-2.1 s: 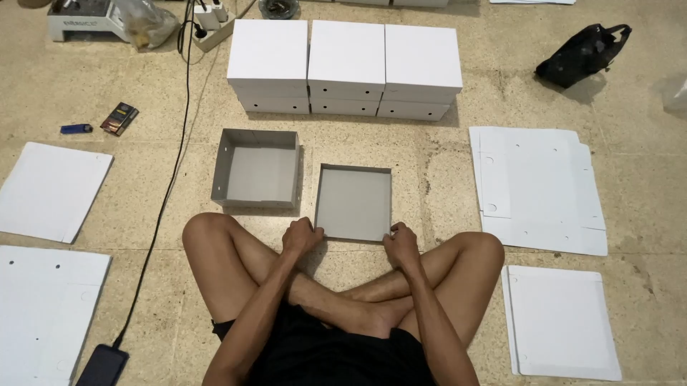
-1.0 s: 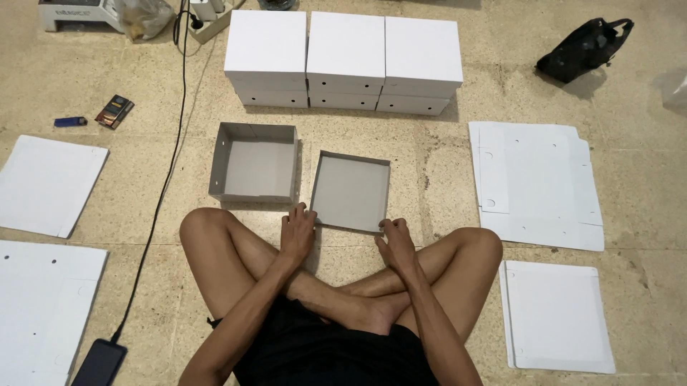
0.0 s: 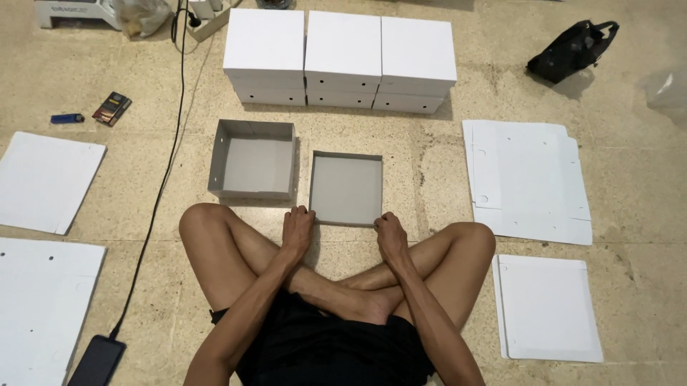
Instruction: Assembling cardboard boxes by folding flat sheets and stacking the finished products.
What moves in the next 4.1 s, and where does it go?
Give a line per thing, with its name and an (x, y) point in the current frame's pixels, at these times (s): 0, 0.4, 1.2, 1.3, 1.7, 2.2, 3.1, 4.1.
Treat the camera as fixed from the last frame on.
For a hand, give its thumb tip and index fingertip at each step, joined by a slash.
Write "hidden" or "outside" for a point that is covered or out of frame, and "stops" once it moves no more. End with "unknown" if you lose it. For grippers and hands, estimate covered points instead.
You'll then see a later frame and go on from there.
shallow cardboard box lid, white outside and grey inside: (346, 190) (346, 191) (348, 180) (349, 179) (351, 182) (351, 180) (342, 195) (344, 206)
left hand: (310, 220)/(311, 220) (310, 220)/(311, 222) (313, 212)/(308, 203) (316, 209)/(312, 205) (316, 213)/(315, 212) (314, 209)/(309, 213) (315, 228)/(308, 232) (315, 239)/(302, 241)
right hand: (375, 224)/(375, 225) (373, 225)/(375, 226) (378, 217)/(389, 204) (379, 214)/(385, 206) (383, 215)/(386, 212) (377, 219)/(380, 214) (378, 221)/(384, 223) (379, 236)/(384, 238)

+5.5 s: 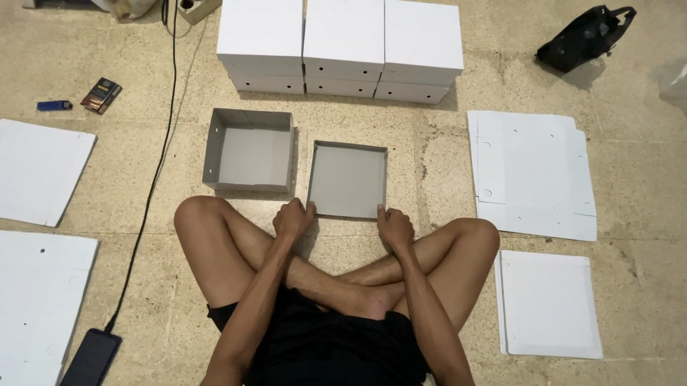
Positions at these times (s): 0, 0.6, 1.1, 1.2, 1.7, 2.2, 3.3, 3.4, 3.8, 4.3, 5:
shallow cardboard box lid, white outside and grey inside: (348, 180) (349, 176) (346, 184) (346, 186) (347, 193) stops
left hand: (311, 206)/(302, 215) (309, 210)/(309, 207) (309, 217)/(302, 224) (309, 218)/(302, 225) (314, 223)/(302, 226) (314, 224)/(302, 226) (311, 225)/(303, 230) (311, 225)/(302, 231) (311, 226)/(303, 232) (313, 227)/(302, 231) (315, 166)/(306, 163)
right hand: (381, 209)/(385, 227) (378, 215)/(380, 212) (378, 220)/(385, 235) (380, 221)/(387, 232) (381, 226)/(388, 232) (381, 227)/(386, 233) (381, 229)/(386, 237) (380, 229)/(386, 236) (382, 231)/(387, 238) (381, 230)/(388, 236) (378, 169)/(385, 171)

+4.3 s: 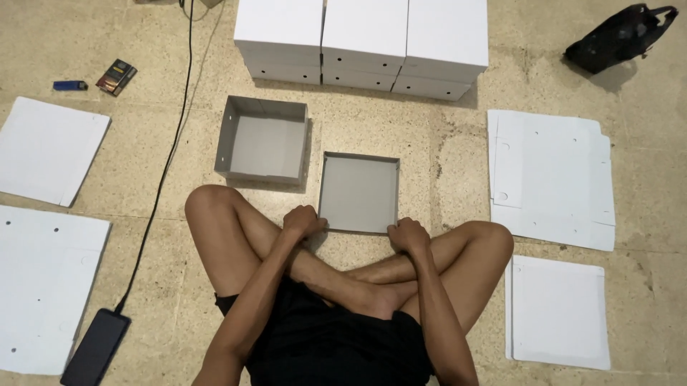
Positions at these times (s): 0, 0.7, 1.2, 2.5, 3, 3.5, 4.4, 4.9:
shallow cardboard box lid, white outside and grey inside: (359, 193) (358, 195) (361, 194) (365, 185) (393, 191) (401, 197) (429, 172) (445, 172)
deep cardboard box base with holes: (263, 139) (263, 139) (263, 139) (263, 139) (263, 139) (263, 139) (306, 153) (336, 175)
left hand: (323, 222)/(311, 226) (328, 162)/(319, 158) (323, 160)/(322, 161) (325, 152)/(324, 134) (341, 166)/(341, 155) (362, 166)/(361, 149) (339, 200)/(341, 182) (355, 222)/(363, 211)
right hand: (392, 229)/(399, 236) (392, 167)/(399, 169) (398, 164)/(397, 169) (403, 171)/(407, 158) (380, 208)/(355, 214) (393, 204)/(370, 200) (429, 200)/(401, 192) (444, 200)/(414, 191)

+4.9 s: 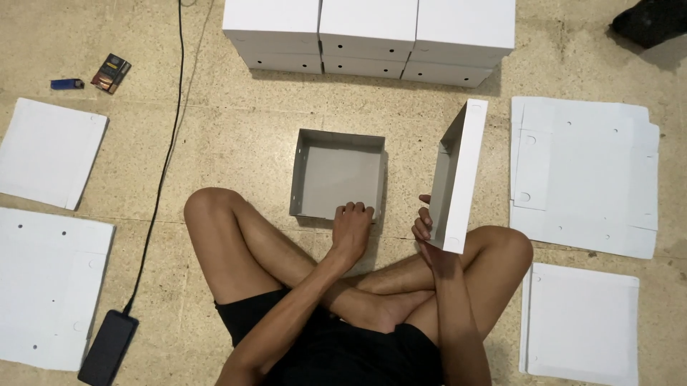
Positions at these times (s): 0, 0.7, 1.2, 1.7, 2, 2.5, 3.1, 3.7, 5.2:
shallow cardboard box lid, white outside and grey inside: (457, 177) (449, 173) (402, 178) (362, 188) (352, 179) (347, 178) (348, 180) (351, 181) (349, 172)
deep cardboard box base with holes: (338, 177) (342, 185) (337, 188) (337, 188) (337, 188) (337, 188) (337, 190) (344, 192) (342, 186)
left hand: (358, 227)/(367, 215) (368, 230)/(374, 227) (336, 202)/(351, 204) (323, 216)/(317, 210) (316, 208)/(310, 202) (310, 204)/(302, 194) (310, 207)/(302, 199) (311, 213)/(309, 211) (304, 191)/(306, 178)
right hand: (455, 209)/(423, 195) (448, 204)/(421, 195) (432, 192)/(422, 193) (402, 201)/(407, 202) (394, 189)/(402, 189) (386, 191)/(393, 186) (390, 202)/(397, 199) (387, 215)/(391, 224) (347, 159)/(361, 136)

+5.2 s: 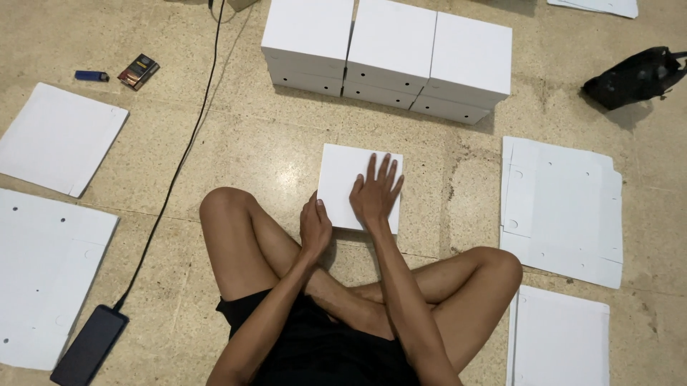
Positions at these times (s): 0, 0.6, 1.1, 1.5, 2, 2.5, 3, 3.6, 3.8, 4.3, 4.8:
shallow cardboard box lid, white outside and grey inside: (361, 189) (359, 190) (362, 192) (357, 190) (373, 182) (396, 223) (346, 186) (389, 206) (401, 196) (364, 233) (400, 219)
deep cardboard box base with holes: (361, 196) (359, 197) (363, 201) (367, 200) (372, 196) (397, 234) (348, 198) (394, 215) (389, 210) (366, 242) (405, 224)
left hand: (319, 202)/(319, 191) (318, 202)/(317, 191) (316, 202)/(317, 198) (348, 212)/(333, 196) (351, 225)/(327, 196) (353, 238)/(345, 214) (308, 205)/(292, 204) (345, 246)/(337, 227) (334, 236)/(346, 226) (327, 252)/(322, 244) (358, 243)/(351, 221)
right hand: (361, 176)/(374, 158) (377, 211)/(400, 192) (391, 228)/(396, 226) (384, 232)/(415, 209) (362, 270)/(368, 226) (349, 223)/(344, 185) (399, 225)/(407, 211) (386, 254)/(417, 242) (372, 262)/(420, 247) (356, 289)/(361, 261) (434, 260)/(441, 246)

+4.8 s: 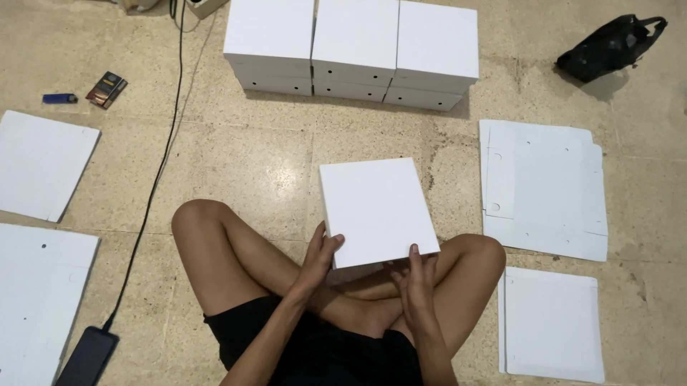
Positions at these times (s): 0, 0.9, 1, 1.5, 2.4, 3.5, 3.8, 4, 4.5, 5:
shallow cardboard box lid, white outside and grey inside: (379, 212) (624, 103) (626, 89) (580, 72) (540, 67) (529, 71) (527, 68) (527, 68) (533, 67) (533, 67)
deep cardboard box base with holes: (378, 217) (617, 112) (620, 98) (576, 80) (536, 73) (526, 77) stops
closed white cardboard box: (269, 30) (269, 30) (269, 30) (269, 30) (269, 30) (352, 21) (354, 21) (352, 21) (346, 20) (346, 20)
left hand: (339, 240)/(333, 219) (457, 204)/(451, 181) (463, 204)/(455, 181) (467, 205)/(459, 182) (447, 205)/(436, 181) (304, 37)/(278, 35) (312, 40)/(296, 41) (312, 39)/(296, 38) (272, 44)/(265, 52) (371, 144)/(352, 131)
right hand: (415, 249)/(423, 235) (631, 141)/(638, 164) (629, 128)/(640, 142) (585, 104)/(588, 113) (545, 103)/(553, 101) (541, 97)/(551, 92) (542, 94)/(549, 88) (541, 95)/(548, 89) (560, 105)/(572, 104) (544, 110)/(560, 103)

